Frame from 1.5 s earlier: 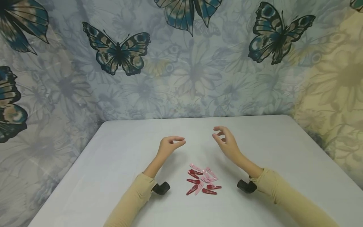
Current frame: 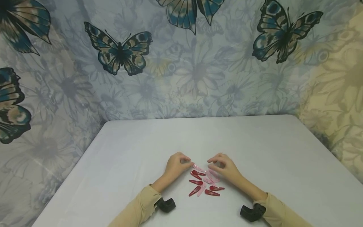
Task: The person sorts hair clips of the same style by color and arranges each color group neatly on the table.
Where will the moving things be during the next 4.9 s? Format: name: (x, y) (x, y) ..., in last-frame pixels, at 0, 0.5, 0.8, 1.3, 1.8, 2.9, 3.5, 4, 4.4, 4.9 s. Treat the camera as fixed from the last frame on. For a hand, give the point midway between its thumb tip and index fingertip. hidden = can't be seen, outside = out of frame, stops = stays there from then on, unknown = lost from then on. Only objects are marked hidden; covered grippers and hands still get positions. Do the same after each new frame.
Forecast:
pink snap hair clip: (199, 168) (199, 169) (197, 168) (195, 167) (195, 166) (191, 163) (187, 162) (182, 160) (178, 158) (171, 152)
left hand: (197, 163) (198, 165) (198, 165) (198, 166) (199, 166) (196, 160) (192, 159) (187, 158) (182, 154) (176, 149)
right hand: (214, 166) (212, 172) stops

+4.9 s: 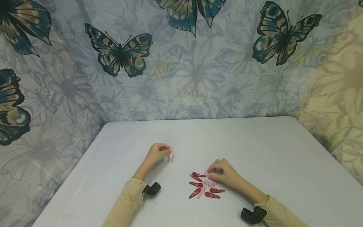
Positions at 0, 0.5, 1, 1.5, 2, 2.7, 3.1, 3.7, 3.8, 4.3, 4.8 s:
pink snap hair clip: (171, 154) (163, 150) (155, 147) (149, 143) stops
pink snap hair clip: (208, 175) (208, 175) (208, 175) (208, 175) (208, 175) (209, 175) (209, 175) (208, 175) (208, 174) (208, 171) (199, 167)
left hand: (175, 151) (166, 147) (159, 144) (151, 142) stops
right hand: (213, 176) (213, 176) (213, 177) (212, 177) (213, 177) (213, 177) (212, 177) (213, 175) (213, 174) (213, 171) (206, 165)

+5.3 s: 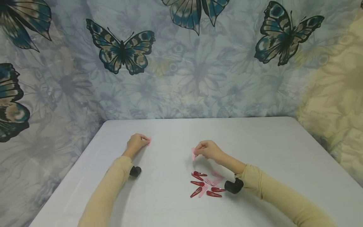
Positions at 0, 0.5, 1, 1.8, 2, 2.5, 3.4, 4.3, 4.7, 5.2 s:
pink snap hair clip: (193, 154) (185, 144) (177, 140) (162, 139) (157, 140) stops
right hand: (200, 154) (191, 144) (181, 140) (166, 138) (162, 138) (163, 140) (164, 140) (165, 139) (164, 140) (166, 134)

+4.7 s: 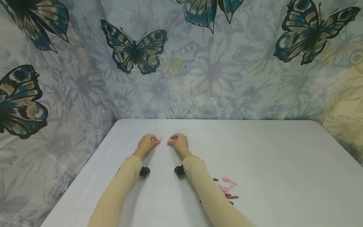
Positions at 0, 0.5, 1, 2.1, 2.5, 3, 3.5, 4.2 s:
right hand: (174, 141) (176, 135) (188, 126) (214, 149) (224, 159) (231, 164) (229, 172) (231, 178)

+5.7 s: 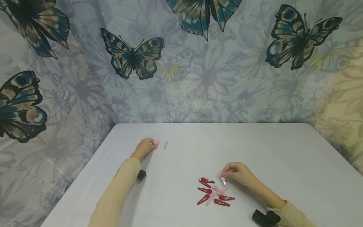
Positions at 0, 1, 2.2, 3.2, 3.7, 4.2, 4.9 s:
pink snap hair clip: (223, 178) (212, 164) (188, 148) (179, 142) (175, 141) (173, 145) (173, 144)
right hand: (228, 175) (215, 162) (192, 147) (184, 141) (181, 141) (179, 143) (179, 143)

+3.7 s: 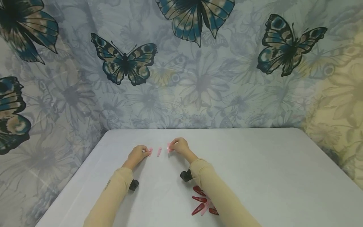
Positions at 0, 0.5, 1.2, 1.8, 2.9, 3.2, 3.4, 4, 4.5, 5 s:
right hand: (175, 147) (173, 149) (173, 149) (173, 151) (174, 148) (175, 143) (180, 144) (196, 154) (212, 173) (216, 191)

